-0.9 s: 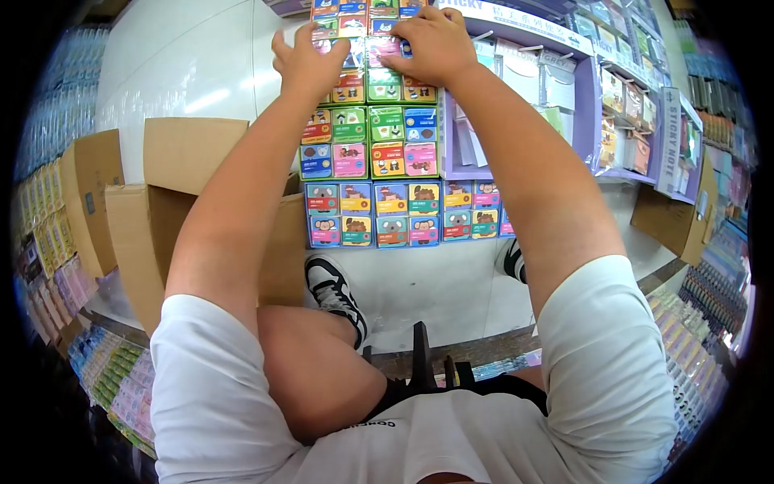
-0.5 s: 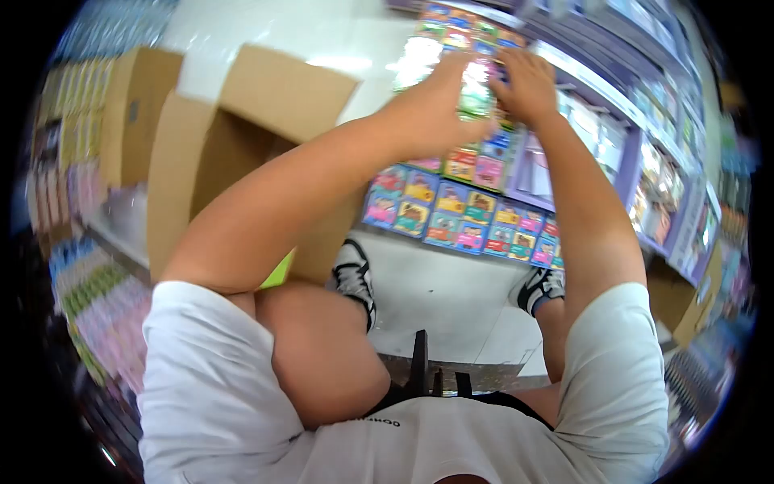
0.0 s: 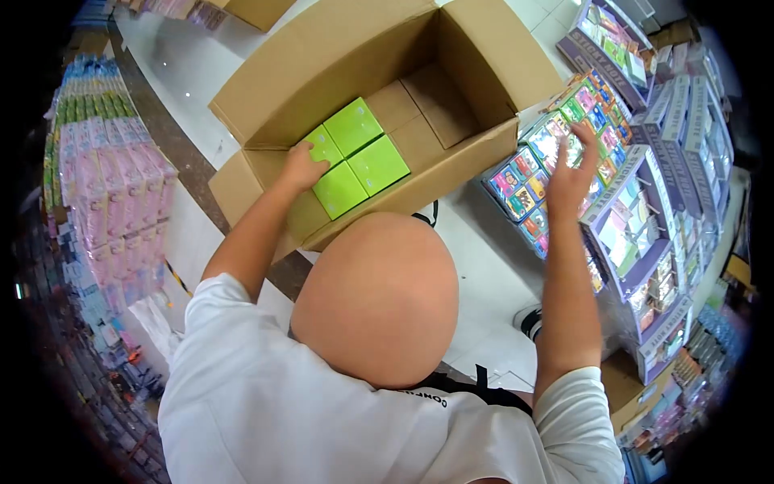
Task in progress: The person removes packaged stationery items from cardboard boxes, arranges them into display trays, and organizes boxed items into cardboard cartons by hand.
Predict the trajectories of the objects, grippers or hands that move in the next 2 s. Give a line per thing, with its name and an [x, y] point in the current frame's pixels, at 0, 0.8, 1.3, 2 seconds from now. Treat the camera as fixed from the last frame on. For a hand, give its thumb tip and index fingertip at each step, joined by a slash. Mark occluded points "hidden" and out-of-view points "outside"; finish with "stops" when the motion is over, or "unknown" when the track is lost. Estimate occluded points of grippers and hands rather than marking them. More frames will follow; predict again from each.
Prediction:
lime green stationery box: [353, 126] [363, 137] [363, 151] [391, 180]
left hand: [325, 163]/[311, 144] [363, 144]/[348, 119] [362, 160]/[348, 135] [386, 165]/[383, 163]
right hand: [560, 138]/[572, 126] [438, 147]/[443, 148] [440, 150]/[448, 153] [418, 187]/[389, 159]

